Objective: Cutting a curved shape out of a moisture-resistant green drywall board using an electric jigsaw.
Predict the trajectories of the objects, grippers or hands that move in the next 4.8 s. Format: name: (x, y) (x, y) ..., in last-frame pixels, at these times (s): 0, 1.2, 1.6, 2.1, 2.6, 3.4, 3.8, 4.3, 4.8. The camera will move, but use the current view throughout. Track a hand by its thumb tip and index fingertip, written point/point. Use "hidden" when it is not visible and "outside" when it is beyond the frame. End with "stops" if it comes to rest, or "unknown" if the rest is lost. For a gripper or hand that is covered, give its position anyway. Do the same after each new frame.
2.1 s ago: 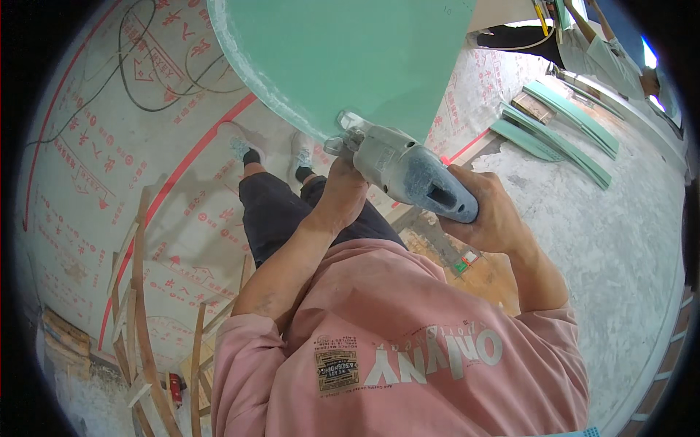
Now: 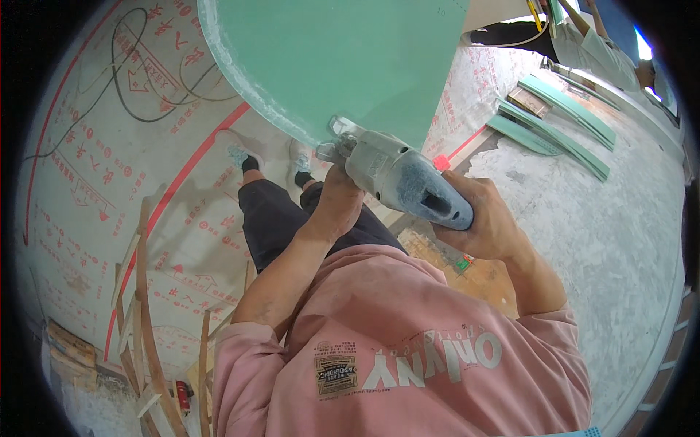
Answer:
left hand: (370, 167)/(374, 153) (375, 171)/(381, 157) (376, 171)/(382, 161) (377, 174)/(383, 167) (379, 173)/(383, 167) (381, 173)/(387, 161) (378, 178)/(384, 165) stops
right hand: (440, 223)/(435, 197) (445, 225)/(444, 204) (445, 226)/(443, 203) (449, 228)/(445, 201) (450, 227)/(448, 206) (449, 236)/(453, 207) (450, 231)/(450, 210) (449, 241)/(451, 205) (451, 242)/(455, 208)

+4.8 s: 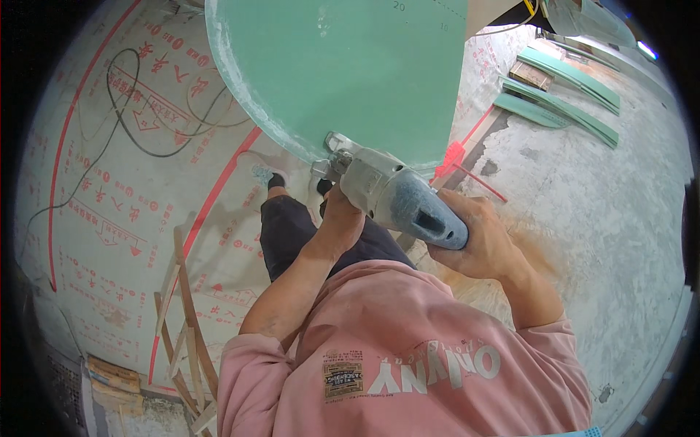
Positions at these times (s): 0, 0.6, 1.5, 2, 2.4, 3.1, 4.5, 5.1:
blue and silver electric cutting tool: (395, 194) (395, 195) (394, 195) (395, 195) (395, 194) (365, 170) (382, 199) (384, 202)
left hand: (370, 190)/(373, 177) (369, 185)/(375, 174) (369, 186)/(374, 174) (370, 187)/(379, 176) (369, 188)/(374, 172) (343, 165)/(350, 151) (352, 179)/(362, 170) (355, 182)/(362, 170)
right hand: (432, 247)/(431, 216) (434, 249)/(435, 218) (432, 244)/(433, 223) (435, 245)/(432, 219) (431, 241)/(430, 220) (408, 220)/(398, 187) (416, 248)/(415, 219) (419, 249)/(420, 222)

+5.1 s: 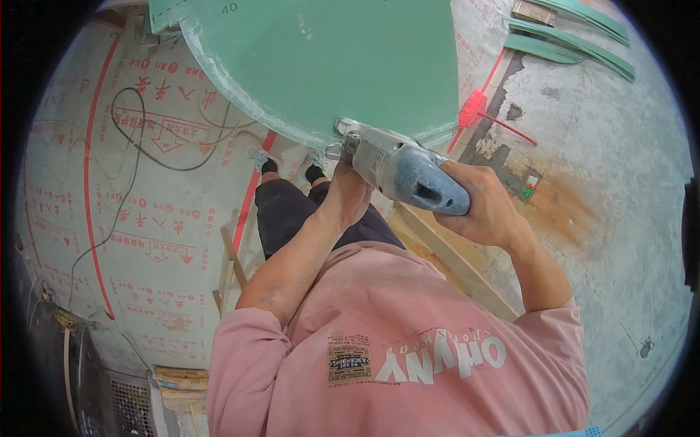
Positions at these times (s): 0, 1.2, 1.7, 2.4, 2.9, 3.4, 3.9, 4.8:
blue and silver electric cutting tool: (401, 169) (400, 168) (401, 167) (398, 166) (391, 165) (391, 165) (390, 166) (379, 167)
right hand: (439, 211)/(436, 185) (437, 214)/(435, 188) (437, 211)/(434, 186) (435, 208)/(431, 186) (432, 209)/(430, 188) (427, 209)/(428, 190) (424, 211)/(424, 191) (415, 216)/(416, 195)

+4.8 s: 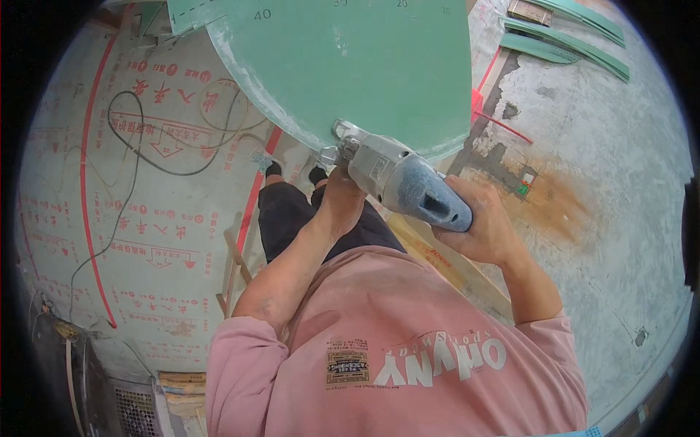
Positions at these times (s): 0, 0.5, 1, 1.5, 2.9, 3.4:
blue and silver electric cutting tool: (401, 178) (398, 177) (394, 178) (391, 179) (382, 177) (379, 176)
left hand: (371, 173)/(376, 160) (368, 175)/(373, 158) (366, 178)/(371, 165) (360, 173)/(367, 162) (354, 174)/(362, 165) (351, 173)/(357, 163)
right hand: (439, 225)/(440, 206) (435, 225)/(434, 206) (431, 227)/(433, 208) (426, 228)/(429, 207) (418, 224)/(419, 203) (411, 230)/(415, 202)

